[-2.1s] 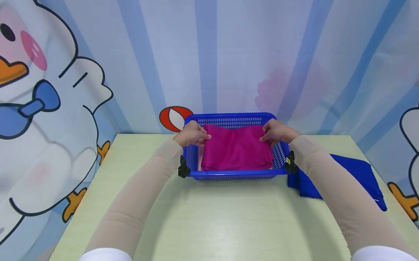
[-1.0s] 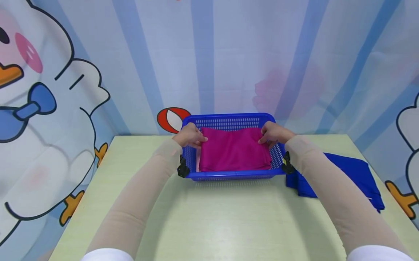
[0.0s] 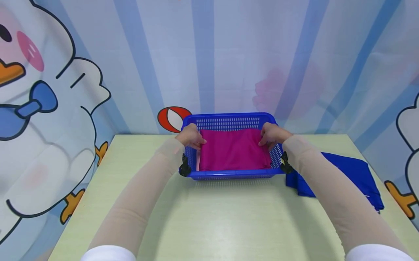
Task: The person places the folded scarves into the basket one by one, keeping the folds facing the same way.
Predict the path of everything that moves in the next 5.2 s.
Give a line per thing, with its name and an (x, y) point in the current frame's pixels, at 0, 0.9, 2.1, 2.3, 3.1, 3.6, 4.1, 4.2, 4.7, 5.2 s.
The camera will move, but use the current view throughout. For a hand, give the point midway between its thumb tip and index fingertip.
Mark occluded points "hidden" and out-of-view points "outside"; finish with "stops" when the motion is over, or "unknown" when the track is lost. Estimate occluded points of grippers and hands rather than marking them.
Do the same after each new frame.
left hand: (205, 140) (207, 138) (199, 124) (195, 122) (183, 126) (184, 134) stops
right hand: (257, 142) (257, 136) (283, 121) (288, 123) (294, 153) (289, 172) (286, 180) (286, 181) (286, 180) (290, 177)

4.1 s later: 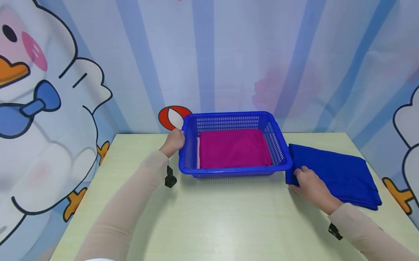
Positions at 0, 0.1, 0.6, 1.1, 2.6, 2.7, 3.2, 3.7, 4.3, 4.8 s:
blue folded scarf: (331, 175) (330, 174) (330, 175) (331, 176) (331, 178) (331, 179) (330, 181) (329, 184) (328, 184) (328, 187)
right hand: (285, 178) (285, 178) (286, 178) (289, 175) (293, 183) (294, 185) (295, 190) (294, 193) (295, 196) (296, 200)

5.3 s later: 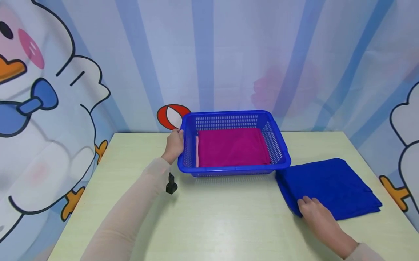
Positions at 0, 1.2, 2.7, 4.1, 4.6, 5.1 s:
blue folded scarf: (325, 188) (324, 192) (321, 197) (311, 203) (309, 205) (306, 207)
right hand: (295, 204) (294, 211) (287, 215) (275, 217) (271, 217) (268, 218)

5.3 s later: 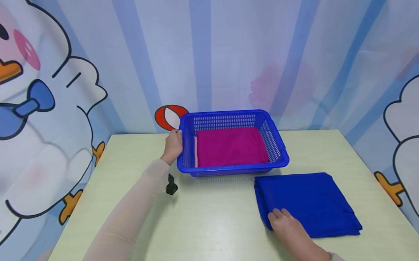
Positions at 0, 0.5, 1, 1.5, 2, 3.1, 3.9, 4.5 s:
blue folded scarf: (304, 204) (300, 206) (294, 209) (288, 211) (284, 212) (271, 217) (262, 219) (257, 221)
right hand: (267, 216) (263, 217) (256, 219) (250, 221) (246, 224) (233, 229) (219, 242) (213, 247)

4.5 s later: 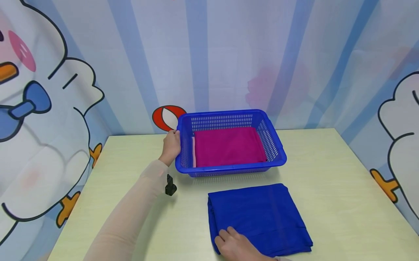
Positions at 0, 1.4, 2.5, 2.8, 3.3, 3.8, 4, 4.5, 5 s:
left hand: (180, 132) (180, 132) (178, 136) (173, 140) (169, 150) (173, 167) (177, 174) (189, 187) (199, 198)
right hand: (212, 247) (207, 248) (223, 228) (236, 215) (253, 203) (274, 193) (280, 191) (283, 195) (280, 196)

